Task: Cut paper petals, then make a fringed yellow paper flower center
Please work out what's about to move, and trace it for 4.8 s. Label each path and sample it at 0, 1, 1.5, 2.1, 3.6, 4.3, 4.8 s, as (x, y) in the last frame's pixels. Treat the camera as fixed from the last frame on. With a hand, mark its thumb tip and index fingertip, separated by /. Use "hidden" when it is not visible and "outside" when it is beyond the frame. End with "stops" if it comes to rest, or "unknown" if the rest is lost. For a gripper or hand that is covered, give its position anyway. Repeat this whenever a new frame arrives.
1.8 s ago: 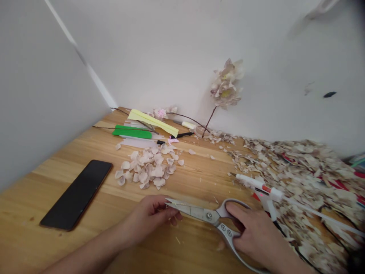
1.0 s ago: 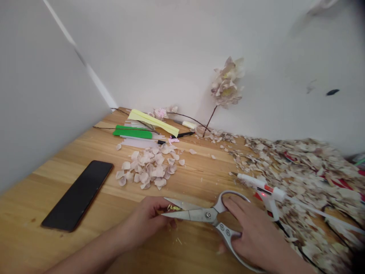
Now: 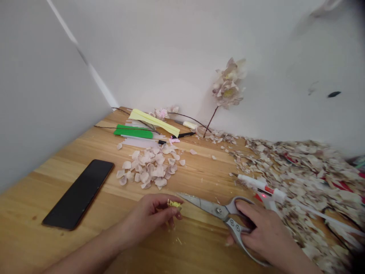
silver scissors with gray handles: (214, 218) (213, 216) (213, 218) (216, 218) (213, 194) (235, 192) (214, 198)
fringed yellow paper flower center: (175, 205) (172, 204) (170, 204) (171, 204) (167, 193) (176, 202) (190, 219)
left hand: (181, 210)/(184, 207) (168, 214)/(177, 219) (172, 211)/(182, 211) (177, 210)/(180, 215) (169, 184)/(174, 186) (182, 203)/(180, 182) (186, 200)/(186, 187)

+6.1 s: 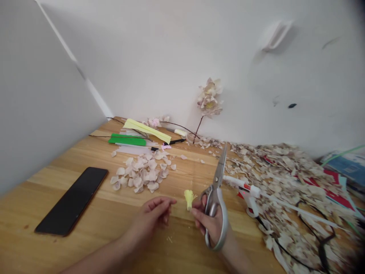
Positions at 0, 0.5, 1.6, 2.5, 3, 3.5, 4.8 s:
silver scissors with gray handles: (216, 191) (202, 194) (197, 200) (202, 197) (195, 203) (205, 205) (201, 218)
fringed yellow paper flower center: (189, 199) (180, 209) (175, 223) (179, 212) (175, 218) (168, 210) (161, 203)
left hand: (173, 201)/(176, 203) (184, 217)/(184, 239) (185, 231)/(179, 236) (186, 222)/(181, 232) (186, 223)/(182, 229) (178, 212)/(170, 218) (167, 208)/(164, 212)
right hand: (188, 209)/(201, 207) (181, 221)/(192, 215) (177, 238)/(187, 223) (179, 222)/(189, 219) (176, 231)/(190, 219) (195, 223)/(204, 212) (208, 243)/(203, 206)

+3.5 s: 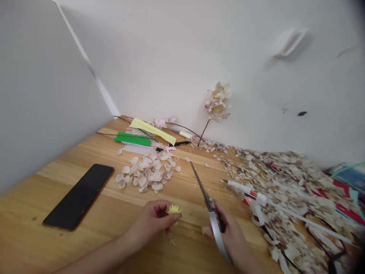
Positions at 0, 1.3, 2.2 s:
silver scissors with gray handles: (210, 209) (204, 222) (207, 217)
fringed yellow paper flower center: (173, 211) (166, 204) (166, 216)
left hand: (184, 214)/(175, 220) (173, 209)/(169, 213) (165, 219)/(167, 199)
right hand: (199, 227)/(208, 215) (211, 248)/(207, 210) (217, 237)/(213, 220)

